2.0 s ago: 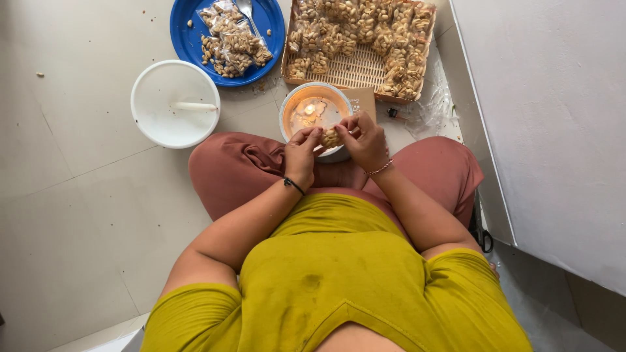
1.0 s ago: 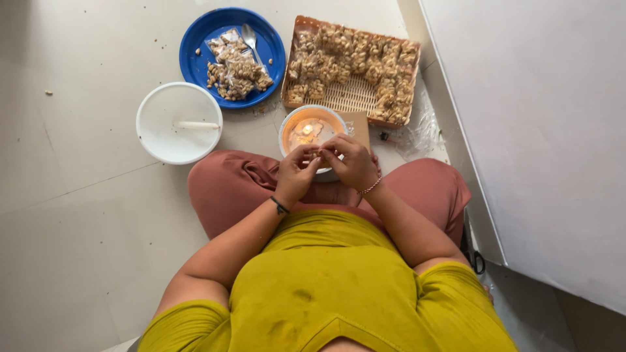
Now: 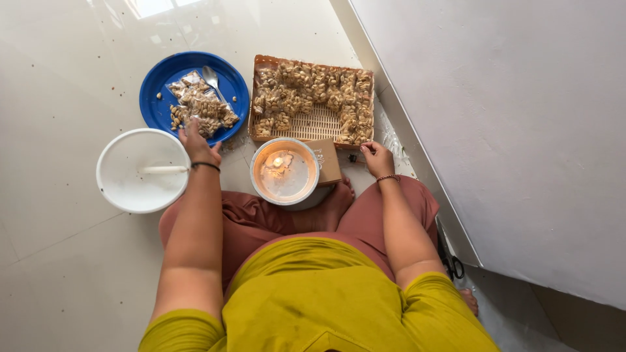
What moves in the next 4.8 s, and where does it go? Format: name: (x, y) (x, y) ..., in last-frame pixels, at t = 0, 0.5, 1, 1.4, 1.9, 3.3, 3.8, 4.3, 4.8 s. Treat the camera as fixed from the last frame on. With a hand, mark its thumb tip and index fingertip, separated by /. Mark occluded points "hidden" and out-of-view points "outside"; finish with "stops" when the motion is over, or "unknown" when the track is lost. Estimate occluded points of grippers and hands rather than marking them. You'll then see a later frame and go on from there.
small clear packet of peanuts: (349, 134) (349, 134) (353, 131) (351, 132) (348, 133) (310, 194) (312, 197) stops
left hand: (192, 116)/(179, 129) (225, 157)/(229, 156) (230, 159)/(232, 158) (230, 159)/(233, 158) (231, 160)/(233, 159) (305, 171)/(306, 161) (306, 171)/(309, 169) (304, 175)/(304, 169) (297, 179)/(299, 172)
right hand: (363, 147)/(361, 145) (360, 129)/(359, 124) (351, 135)/(351, 133) (341, 142)/(344, 143) (348, 137)/(348, 135) (310, 169)/(311, 166) (309, 174)/(313, 171) (310, 176)/(314, 171) (312, 179)/(313, 173)

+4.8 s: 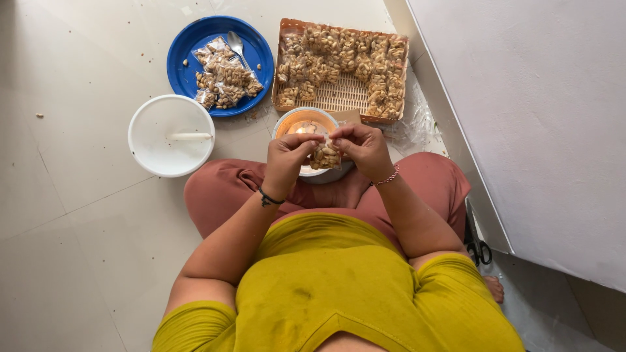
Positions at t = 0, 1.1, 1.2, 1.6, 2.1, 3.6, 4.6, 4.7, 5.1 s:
left hand: (316, 141)/(319, 133) (317, 141)/(323, 134) (318, 140)/(323, 133) (324, 146)/(326, 135) (320, 149)/(327, 142) (322, 153)/(329, 153) (318, 142)/(324, 142) (319, 142)/(324, 142) (316, 144)/(318, 139)

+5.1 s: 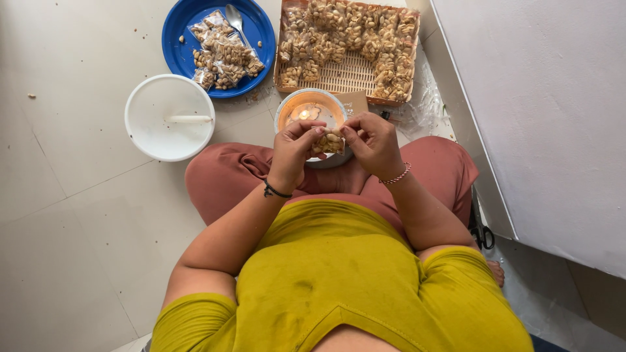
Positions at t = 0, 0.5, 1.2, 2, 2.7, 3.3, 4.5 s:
small clear packet of peanuts: (328, 143) (320, 138) (325, 139) (322, 124) (322, 121) (318, 120) (314, 128)
left hand: (321, 129)/(324, 124) (314, 127)/(313, 124) (320, 130)/(320, 125) (314, 121)/(309, 124) (312, 118)/(307, 122) (311, 120)/(306, 122) (303, 128)/(298, 130)
right hand: (343, 127)/(342, 129) (334, 124)/(334, 126) (334, 126)/(335, 127) (329, 111)/(330, 111) (328, 106)/(327, 107) (325, 106)/(325, 107) (317, 113)/(318, 109)

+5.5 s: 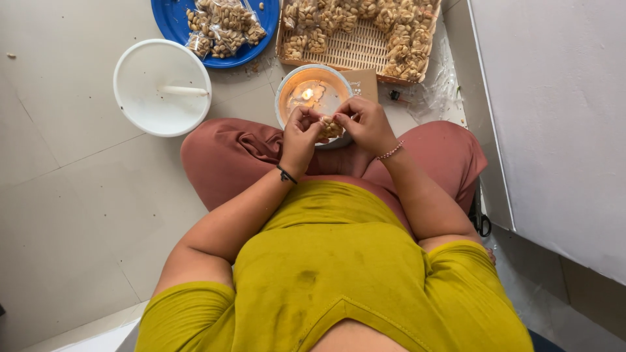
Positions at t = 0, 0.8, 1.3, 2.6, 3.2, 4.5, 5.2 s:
small clear packet of peanuts: (330, 128) (305, 135) (235, 40) (227, 18) stops
small clear packet of peanuts: hidden hidden hidden (400, 8) (349, 89) (342, 138) (345, 137)
left hand: (323, 122)/(319, 117) (296, 130)/(296, 122) (233, 36)/(235, 31) (241, 99)/(251, 97) (336, 124)/(317, 61) (330, 116)/(338, 116) (346, 120)/(337, 122)
right hand: (335, 115)/(337, 115) (319, 128)/(315, 119) (411, 88)/(409, 86) (390, 20)/(391, 19) (358, 86)/(359, 82) (354, 125)/(362, 132) (349, 127)/(355, 119)

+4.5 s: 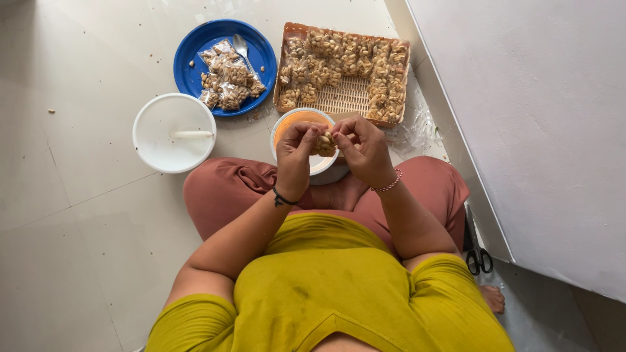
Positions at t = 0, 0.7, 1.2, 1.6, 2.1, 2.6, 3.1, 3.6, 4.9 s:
small clear packet of peanuts: (326, 145) (329, 146) (329, 150) (327, 150) (331, 154) (330, 151) (333, 156) (333, 156) (326, 160)
left hand: (314, 126)/(322, 127) (329, 130)/(321, 133) (326, 133)/(326, 128) (323, 131)/(322, 128) (325, 134)/(325, 132) (324, 135)/(325, 132) (331, 141)/(334, 137) (329, 138)/(333, 136) (316, 140)/(318, 139)

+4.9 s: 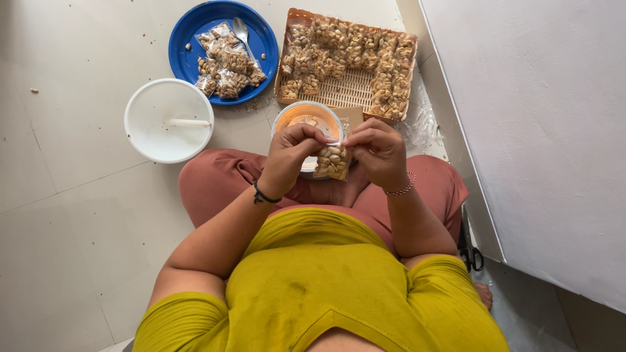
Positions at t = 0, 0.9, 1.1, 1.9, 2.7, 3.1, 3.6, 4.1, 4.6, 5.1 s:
small clear packet of peanuts: (333, 162) (328, 152) (329, 154) (328, 147) (327, 144) (330, 149) (328, 137) (326, 131) (322, 131) (320, 133)
left hand: (323, 141)/(325, 139) (327, 134)/(320, 136) (339, 142)/(336, 131) (326, 136)/(326, 134) (315, 133)/(316, 132) (320, 143)/(320, 142) (318, 130)/(316, 134) (316, 126)/(312, 132) (314, 128)/(309, 133) (311, 131)/(306, 133)
right hand: (345, 143)/(345, 143) (338, 138)/(336, 137) (336, 138)/(336, 139) (329, 135)/(332, 136) (335, 128)/(335, 129) (334, 131)/(335, 132) (331, 119)/(331, 119) (329, 113)/(328, 113) (325, 112)/(324, 113) (324, 114)/(323, 115)

